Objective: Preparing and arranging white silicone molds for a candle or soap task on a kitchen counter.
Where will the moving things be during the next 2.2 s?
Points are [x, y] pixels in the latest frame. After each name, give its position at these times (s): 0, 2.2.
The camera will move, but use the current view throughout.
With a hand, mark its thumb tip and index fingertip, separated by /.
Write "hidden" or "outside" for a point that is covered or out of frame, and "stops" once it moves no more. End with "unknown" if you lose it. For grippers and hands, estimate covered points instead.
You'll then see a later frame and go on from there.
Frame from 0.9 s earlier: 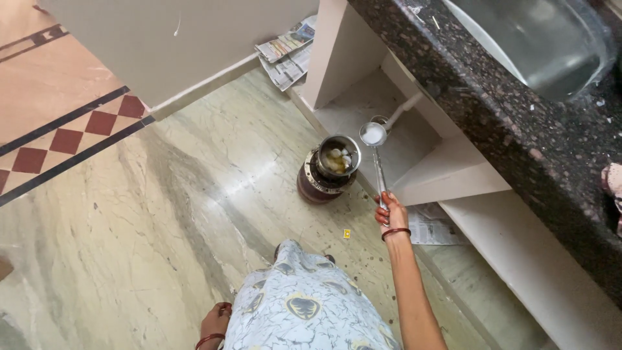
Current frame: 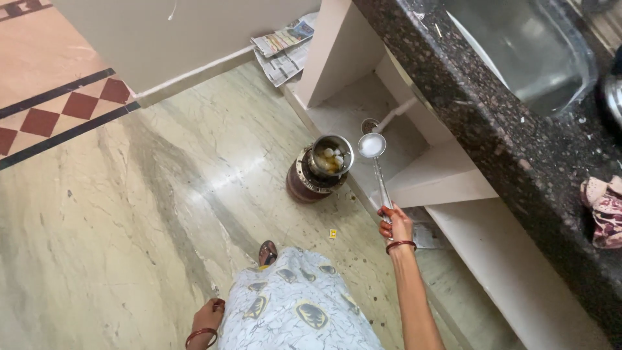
steel ladle: [377, 169] [328, 158]
right hand: [386, 210]/[384, 203] [344, 183]/[343, 177]

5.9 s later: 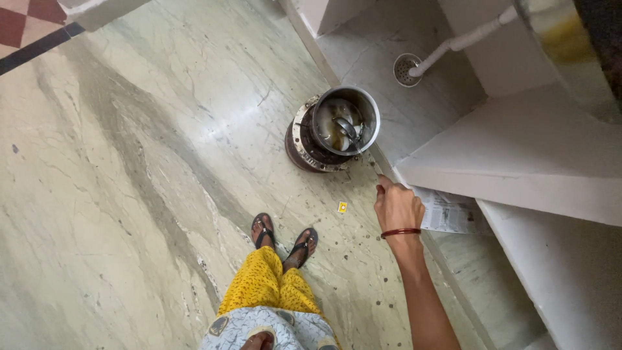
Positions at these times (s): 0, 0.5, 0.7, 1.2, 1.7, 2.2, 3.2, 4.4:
steel ladle: [361, 148] [360, 151] [358, 154] [363, 149] [355, 158] [370, 142] [363, 152] [382, 143]
right hand: [381, 188]/[380, 178] [389, 187]/[388, 177] [388, 185]/[385, 175] [391, 183]/[388, 172] [387, 182]/[382, 174] [394, 177]/[392, 166] [389, 187]/[386, 176] [409, 205]/[411, 192]

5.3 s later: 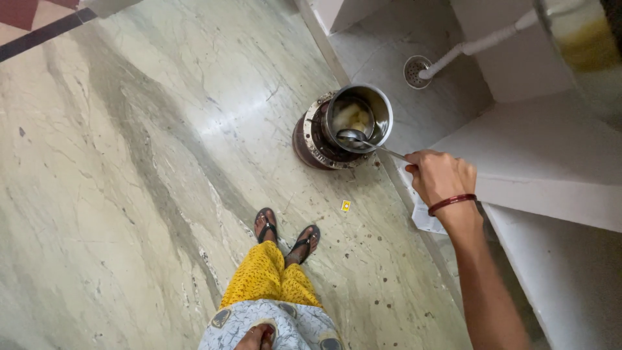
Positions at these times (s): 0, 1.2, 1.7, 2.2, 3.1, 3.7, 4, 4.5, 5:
steel ladle: [374, 146] [380, 133] [374, 142] [373, 149] [379, 145] [382, 137] [381, 131] [380, 130] [366, 130]
right hand: [417, 167]/[408, 159] [409, 164]/[405, 159] [413, 169]/[406, 163] [407, 174]/[399, 165] [411, 166]/[412, 166] [413, 163]/[409, 157] [407, 162]/[405, 156] [406, 164]/[404, 158] [393, 163]/[387, 155]

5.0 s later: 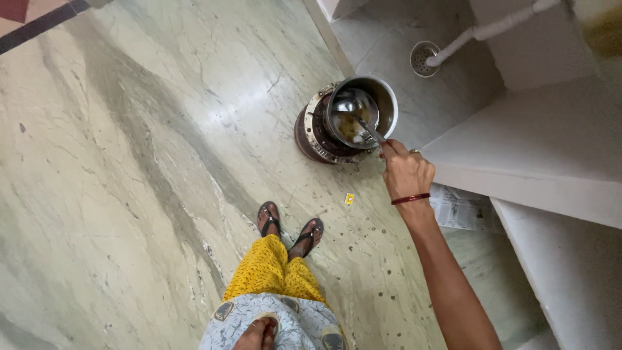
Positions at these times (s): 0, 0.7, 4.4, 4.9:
steel ladle: [363, 123] [387, 137] outside outside
right hand: [392, 157]/[385, 148] [421, 190]/[421, 183] outside outside

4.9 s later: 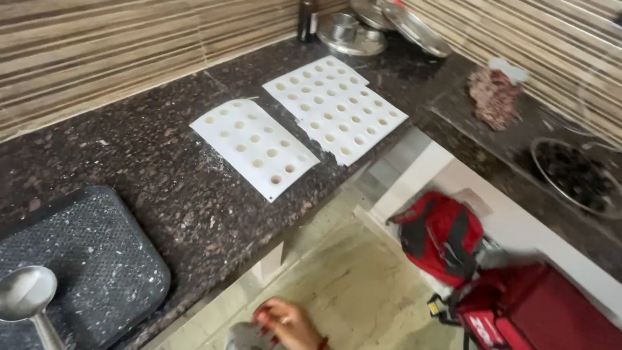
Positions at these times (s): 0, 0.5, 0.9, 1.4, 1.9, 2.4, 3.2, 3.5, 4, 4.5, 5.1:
white silicone mold: [313, 86] [313, 86] [313, 86] [313, 86] [312, 80] [313, 74] [308, 70] [305, 71] [290, 72] [273, 71] [262, 69]
right hand: [263, 314]/[260, 316] [404, 191]/[399, 186] [401, 127]/[399, 126] [352, 83]/[348, 81] [317, 83]/[314, 82] [312, 76]/[311, 76] [310, 66]/[309, 64] [306, 63]/[305, 62] [296, 58]/[295, 56] [281, 51]/[281, 48] [273, 44]/[272, 41]

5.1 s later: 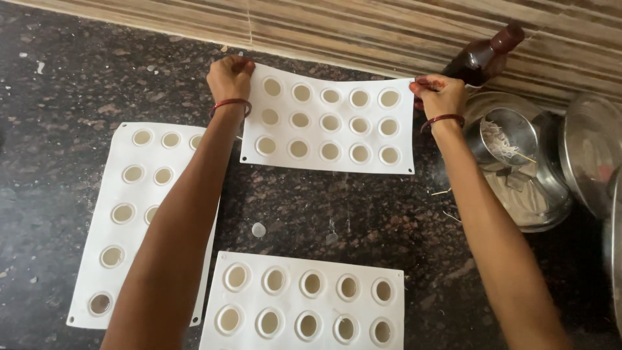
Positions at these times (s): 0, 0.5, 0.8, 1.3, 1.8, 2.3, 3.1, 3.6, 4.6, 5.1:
white silicone mold: [329, 122] [326, 110] [326, 111] [369, 143] stops
white silicone mold with two dark cavities: [146, 217] [146, 217] [146, 217] [146, 217] [146, 217] [146, 217] [146, 217] [245, 252] [237, 253] [234, 243]
left hand: [250, 64]/[247, 61] [249, 47]/[248, 44] [248, 57]/[245, 53] [192, 124]/[191, 114] [18, 307]/[22, 288] [61, 301]/[68, 283] [167, 179]/[170, 168] [185, 161]/[188, 156] [187, 157]/[190, 154] [185, 146]/[187, 143]
right hand: [412, 84]/[415, 79] [408, 77]/[412, 72] [406, 88]/[410, 81] [423, 158]/[423, 139] [406, 223]/[397, 202] [343, 262]/[336, 242] [307, 223]/[304, 208] [310, 181]/[307, 174] [296, 165]/[302, 161] [293, 155]/[298, 150]

